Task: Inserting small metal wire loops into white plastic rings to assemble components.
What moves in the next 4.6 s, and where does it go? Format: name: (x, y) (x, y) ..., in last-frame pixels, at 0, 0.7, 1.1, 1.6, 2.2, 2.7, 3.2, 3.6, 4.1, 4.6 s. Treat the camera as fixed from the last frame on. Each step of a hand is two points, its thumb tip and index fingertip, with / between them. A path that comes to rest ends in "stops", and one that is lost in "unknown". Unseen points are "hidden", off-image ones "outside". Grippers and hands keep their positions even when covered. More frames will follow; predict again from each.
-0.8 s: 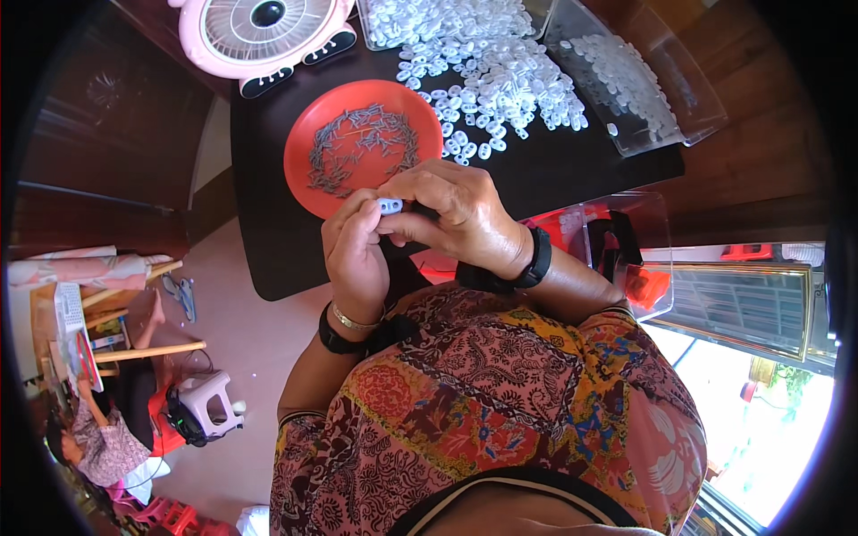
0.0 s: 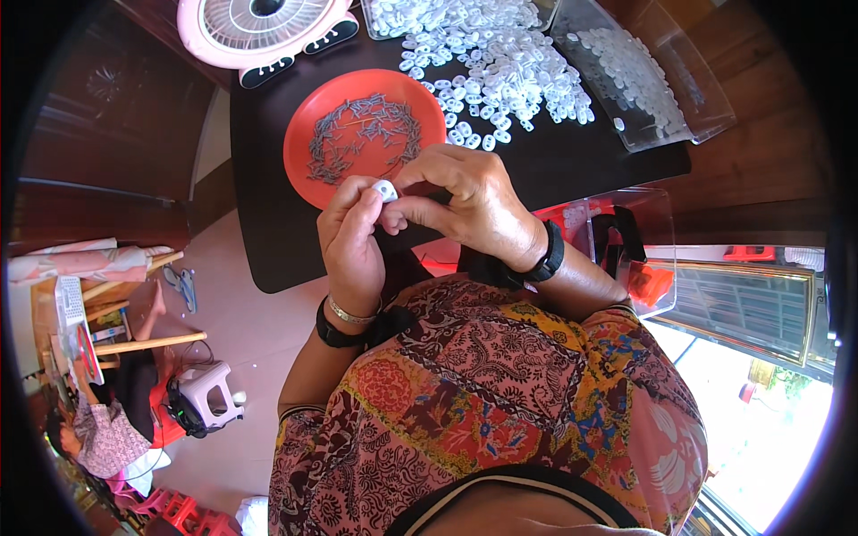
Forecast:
small white plastic ring: (385, 190) (386, 203) (389, 205) (398, 203) (395, 209) (393, 214) (397, 237) (396, 257) (402, 236) (414, 250)
left hand: (372, 192)/(394, 198) (389, 204)/(394, 226) (374, 205)/(389, 223) (392, 214)/(392, 208) (391, 212)/(392, 235) (377, 202)/(386, 228) (395, 237)/(394, 252) (390, 262)/(393, 270) (392, 230)/(399, 250) (403, 246)/(407, 269)
right hand: (398, 213)/(401, 186) (397, 217)/(405, 220) (398, 215)/(407, 225) (412, 206)/(413, 214) (407, 229)/(418, 238) (398, 232)/(407, 230) (410, 248)/(424, 252) (429, 232)/(434, 236) (407, 250)/(412, 225) (416, 268)/(431, 244)

